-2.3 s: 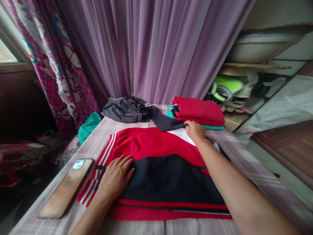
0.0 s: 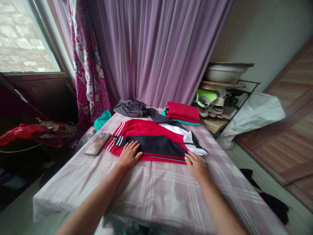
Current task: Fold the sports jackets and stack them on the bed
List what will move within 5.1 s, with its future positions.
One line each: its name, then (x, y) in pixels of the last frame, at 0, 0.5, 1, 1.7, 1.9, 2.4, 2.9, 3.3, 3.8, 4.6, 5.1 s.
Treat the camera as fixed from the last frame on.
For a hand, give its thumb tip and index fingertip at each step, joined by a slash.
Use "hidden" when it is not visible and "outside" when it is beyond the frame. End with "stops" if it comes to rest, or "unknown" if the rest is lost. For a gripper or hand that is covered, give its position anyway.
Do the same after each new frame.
red, black and white sports jacket: (155, 142) (154, 142) (157, 147) stops
left hand: (142, 152)/(141, 144) (116, 152)/(123, 149) (119, 156)/(127, 153) (122, 157)/(126, 154) (133, 149)/(133, 145) (129, 143)/(128, 139) (137, 152)/(136, 147) stops
right hand: (187, 157)/(184, 155) (196, 165)/(185, 158) (205, 171)/(194, 169) (175, 156)/(174, 149) stops

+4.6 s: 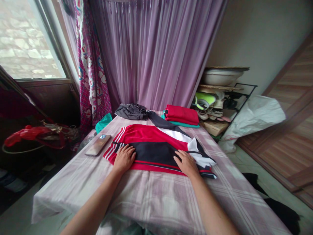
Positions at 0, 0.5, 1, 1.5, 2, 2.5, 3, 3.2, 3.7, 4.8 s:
left hand: (136, 152)/(136, 149) (136, 152)/(136, 149) (136, 152)/(136, 149) (136, 152)/(136, 149) (136, 153)/(136, 150) (137, 133)/(138, 134) (135, 137)/(136, 134) (135, 137)/(137, 133) (135, 137)/(137, 133) (133, 121)/(129, 124)
right hand: (175, 156)/(174, 151) (175, 156)/(174, 151) (176, 156)/(175, 151) (176, 156)/(174, 151) (176, 156)/(174, 152) (163, 128)/(161, 129) (161, 126)/(161, 125) (161, 126)/(161, 127) (157, 129)/(154, 127) (158, 132)/(158, 129)

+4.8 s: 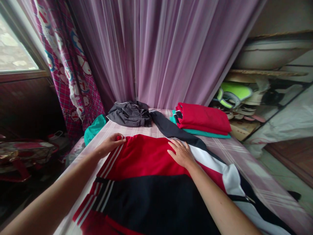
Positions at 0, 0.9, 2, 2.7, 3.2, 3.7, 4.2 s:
red, black and white sports jacket: (164, 184) (165, 184) (167, 184) (166, 185) (167, 184) (170, 195) (172, 204)
left hand: (128, 140)/(123, 140) (124, 147)/(124, 139) (135, 155)/(131, 143) (135, 155)/(132, 144) (128, 147)/(128, 141) (115, 147)/(118, 147) (112, 164)/(123, 161)
right hand: (169, 149)/(167, 142) (185, 153)/(182, 146) (220, 155)/(221, 157) (190, 134)/(188, 131) (182, 130)/(181, 130) (197, 147)/(192, 145) (208, 183)/(200, 179)

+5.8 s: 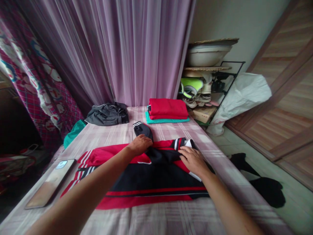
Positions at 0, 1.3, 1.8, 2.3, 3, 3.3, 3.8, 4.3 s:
red, black and white sports jacket: (147, 172) (144, 171) (142, 172) stops
right hand: (182, 155)/(177, 152) (184, 156)/(178, 149) (173, 148)/(171, 147) (184, 147)/(178, 143) (161, 156)/(161, 149) (137, 154)/(138, 145) (173, 149)/(173, 142) (187, 151)/(179, 146)

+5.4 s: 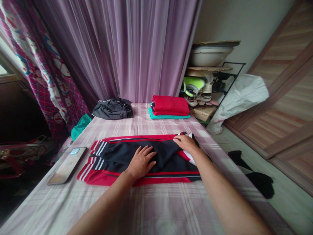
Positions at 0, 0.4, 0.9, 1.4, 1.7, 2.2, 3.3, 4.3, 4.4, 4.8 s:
right hand: (175, 139)/(173, 139) (177, 145)/(174, 140) (177, 142)/(177, 137) (180, 139)/(178, 139) (180, 140)/(179, 137) (165, 145)/(163, 139) (185, 134)/(179, 135) (187, 129)/(187, 130) unknown

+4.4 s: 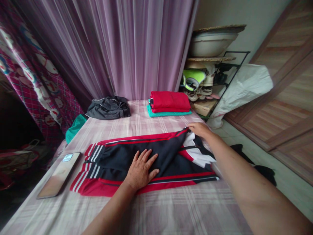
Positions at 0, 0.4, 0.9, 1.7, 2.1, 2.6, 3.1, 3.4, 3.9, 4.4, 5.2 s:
red, black and white sports jacket: (146, 161) (145, 162) (145, 163) (149, 163) (145, 165) (145, 165) (145, 165) (141, 167) (139, 166) (139, 167) (135, 168)
left hand: (157, 171)/(157, 155) (157, 171)/(158, 155) (159, 171)/(158, 155) (132, 170)/(135, 163) (125, 172)/(128, 164) (124, 172)/(128, 164) (120, 172)/(126, 165) (89, 169)/(92, 163) (85, 179)/(83, 180) (87, 181)/(82, 181) (81, 179)/(86, 175)

